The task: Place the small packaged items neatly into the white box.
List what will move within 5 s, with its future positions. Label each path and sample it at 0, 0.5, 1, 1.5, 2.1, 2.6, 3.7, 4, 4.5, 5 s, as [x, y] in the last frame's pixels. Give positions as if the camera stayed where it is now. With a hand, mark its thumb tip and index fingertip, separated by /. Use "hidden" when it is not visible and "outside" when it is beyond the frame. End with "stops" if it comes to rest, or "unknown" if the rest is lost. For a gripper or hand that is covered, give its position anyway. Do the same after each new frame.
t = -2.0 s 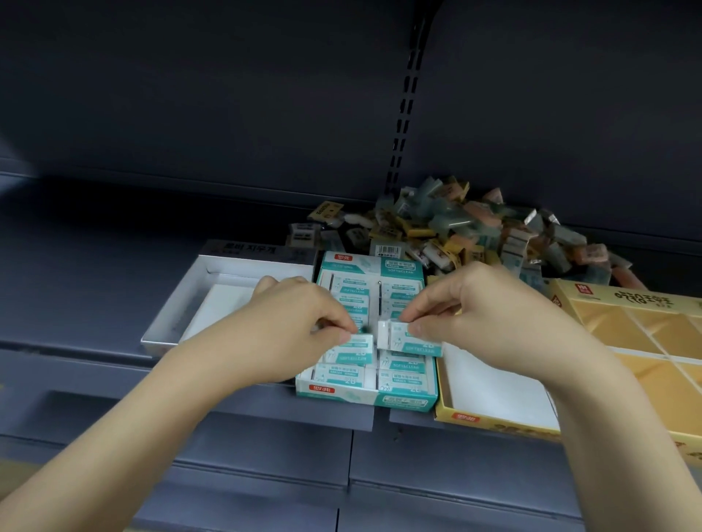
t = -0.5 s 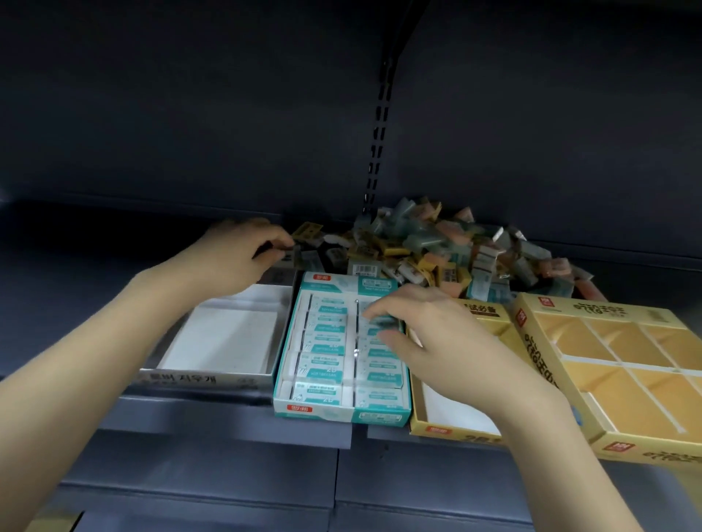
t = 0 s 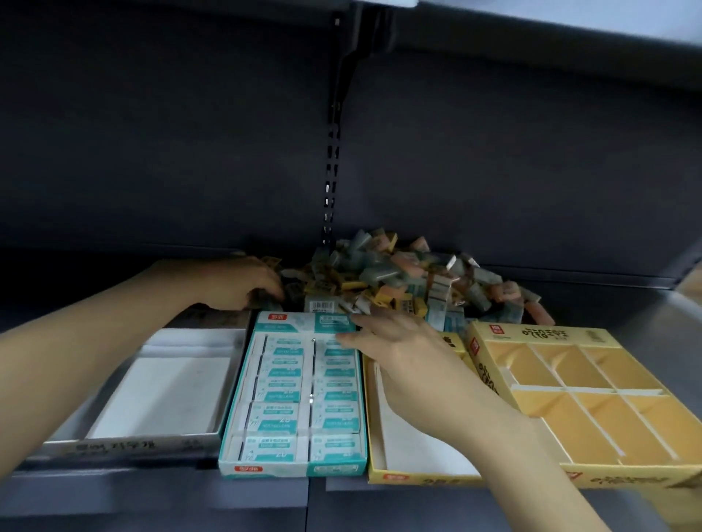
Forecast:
teal and white eraser: hidden [266, 295] [286, 289] [290, 318] [289, 323] [266, 332] [264, 429] [265, 443] [268, 440] [271, 446]
teal and white eraser: hidden hidden hidden hidden hidden [365, 316] [332, 401] [335, 422] [336, 443] [337, 444]
right hand: [394, 361]/[341, 333] [374, 385]/[333, 349] [378, 355]/[332, 326] [434, 312]/[422, 271] [443, 313]/[420, 271] [352, 326]/[370, 340] [318, 419]/[349, 405] [331, 409]/[324, 388] [317, 427]/[307, 427] [317, 420]/[313, 409]

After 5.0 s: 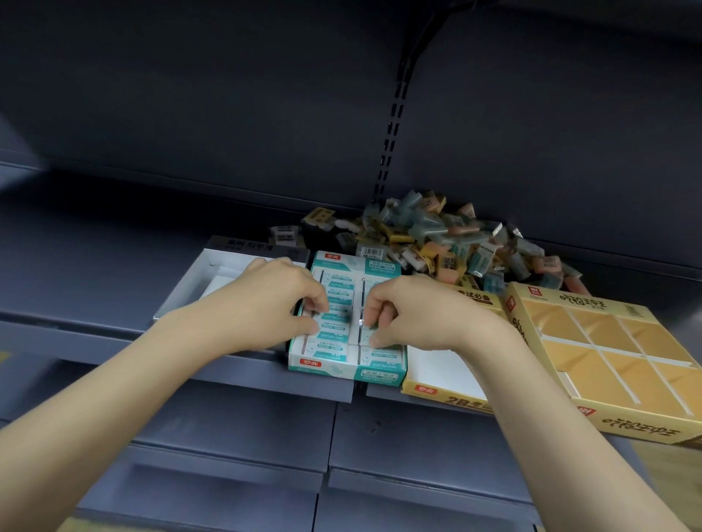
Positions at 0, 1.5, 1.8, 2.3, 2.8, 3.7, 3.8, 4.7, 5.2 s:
teal and white eraser: hidden hidden hidden [472, 243] [451, 237] [362, 252] [345, 261] [339, 276] [336, 279]
teal and white eraser: hidden hidden hidden hidden [486, 268] [409, 278] [397, 280] [384, 279] [383, 283]
left hand: [328, 317]/[338, 304] [496, 251]/[502, 251] [488, 246]/[487, 249] [453, 233]/[474, 229] [438, 238]/[448, 229] [367, 253]/[366, 255] [350, 264]/[352, 263] [329, 260]/[335, 267] [324, 242]/[334, 250]
right hand: [365, 338]/[364, 328] [559, 271]/[530, 252] [532, 270]/[497, 253] [497, 280]/[468, 273] [510, 274]/[486, 256] [419, 274]/[401, 273] [405, 279]/[388, 274] [371, 268]/[357, 264] [368, 273]/[361, 270]

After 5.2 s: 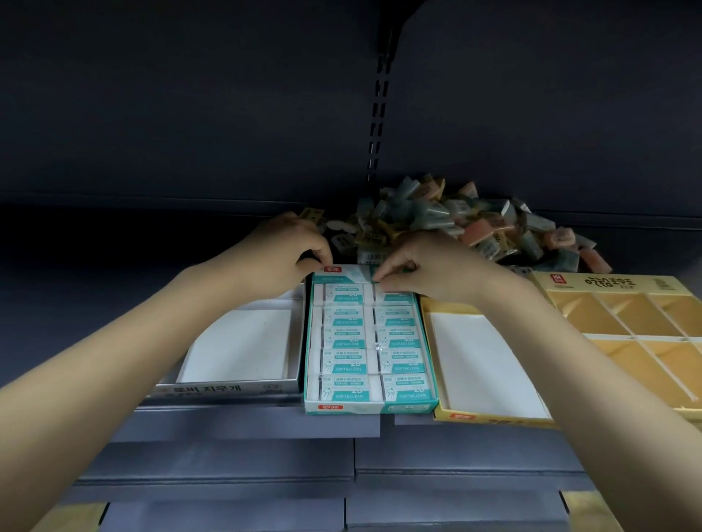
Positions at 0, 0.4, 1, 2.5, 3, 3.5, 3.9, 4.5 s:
teal and white eraser: hidden hidden hidden [572, 266] [568, 254] [564, 242] [497, 215] [363, 278]
teal and white eraser: hidden hidden hidden [591, 251] [628, 248] [620, 239] [570, 238] [435, 283]
left hand: [321, 256]/[332, 262] [328, 251]/[340, 257] [421, 227]/[434, 226] [556, 237]/[558, 227] unknown
right hand: [375, 285]/[366, 281] [374, 298]/[362, 291] [469, 260]/[454, 261] [606, 254]/[586, 243] [634, 255]/[616, 232] [628, 249]/[608, 227] [566, 249]/[551, 216] [436, 285]/[420, 278]

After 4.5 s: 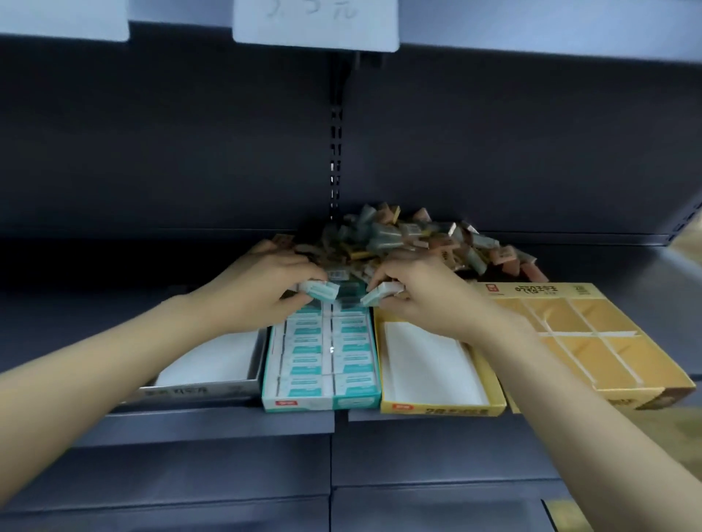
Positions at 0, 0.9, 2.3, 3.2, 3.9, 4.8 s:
teal and white eraser: [318, 290] [299, 319] [305, 323] hidden hidden hidden
teal and white eraser: [381, 293] [348, 320] stops
left hand: [314, 293]/[325, 287] [304, 314]/[303, 306] [374, 250]/[382, 226] [424, 248]/[413, 236] [459, 226]/[470, 210] [413, 244]/[436, 210]
right hand: [381, 294]/[367, 289] [348, 308]/[333, 309] [470, 267]/[431, 252] [490, 253]/[463, 240] [526, 258]/[495, 240] [492, 229]/[467, 222]

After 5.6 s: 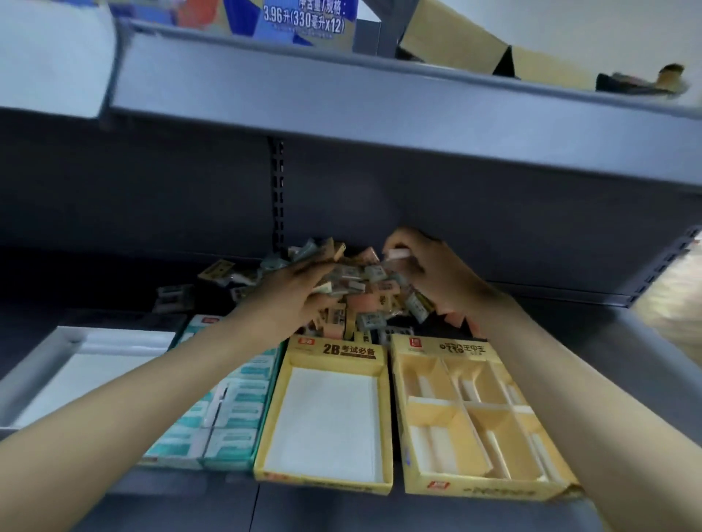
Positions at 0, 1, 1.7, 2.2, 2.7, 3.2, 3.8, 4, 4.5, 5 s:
teal and white eraser: [322, 289] [176, 360] [209, 381] [204, 383] [199, 381] stops
teal and white eraser: [399, 255] [255, 351] [290, 371] [263, 378] [229, 382] [242, 390] stops
left hand: [336, 290]/[341, 252] [185, 345]/[198, 325] [207, 359]/[225, 357] [206, 362]/[223, 359] [198, 366]/[204, 353] [157, 345]/[170, 343] [235, 332]/[248, 333] [319, 309]/[325, 311] [432, 275]/[438, 256] [433, 291]/[448, 281]
right hand: [393, 259]/[385, 254] [241, 358]/[252, 314] [299, 364]/[277, 331] [263, 362]/[251, 331] [203, 376]/[200, 369] [229, 398]/[228, 368] [281, 341]/[277, 334] [352, 324]/[342, 318] [501, 311]/[472, 301] [508, 316]/[486, 296]

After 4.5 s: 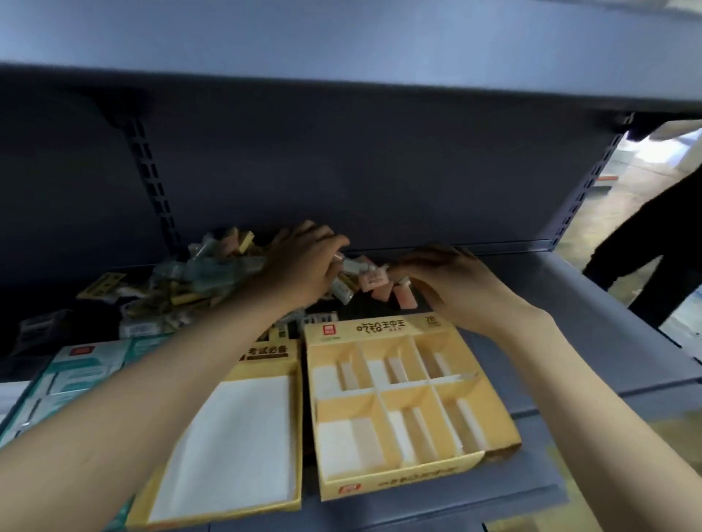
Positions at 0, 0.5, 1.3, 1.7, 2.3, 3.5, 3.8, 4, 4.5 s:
teal and white eraser: hidden hidden [341, 261] [320, 270] [191, 310] outside outside [38, 473] [42, 471]
teal and white eraser: hidden hidden hidden [396, 259] [253, 313] [68, 370] [130, 390] [133, 415] [128, 443]
left hand: [343, 253]/[349, 230] [356, 268]/[373, 255] [331, 258]/[347, 239] [312, 268]/[327, 243] [201, 311]/[197, 282] outside [1, 458]/[1, 448] [37, 459]/[61, 436] [1, 510]/[35, 474]
right hand: [417, 279]/[389, 273] [434, 281]/[410, 264] [388, 272]/[388, 268] [399, 252]/[401, 252] [243, 319]/[246, 302] [51, 374]/[27, 337] [108, 393]/[114, 349] [109, 427]/[118, 362] [111, 456]/[99, 415]

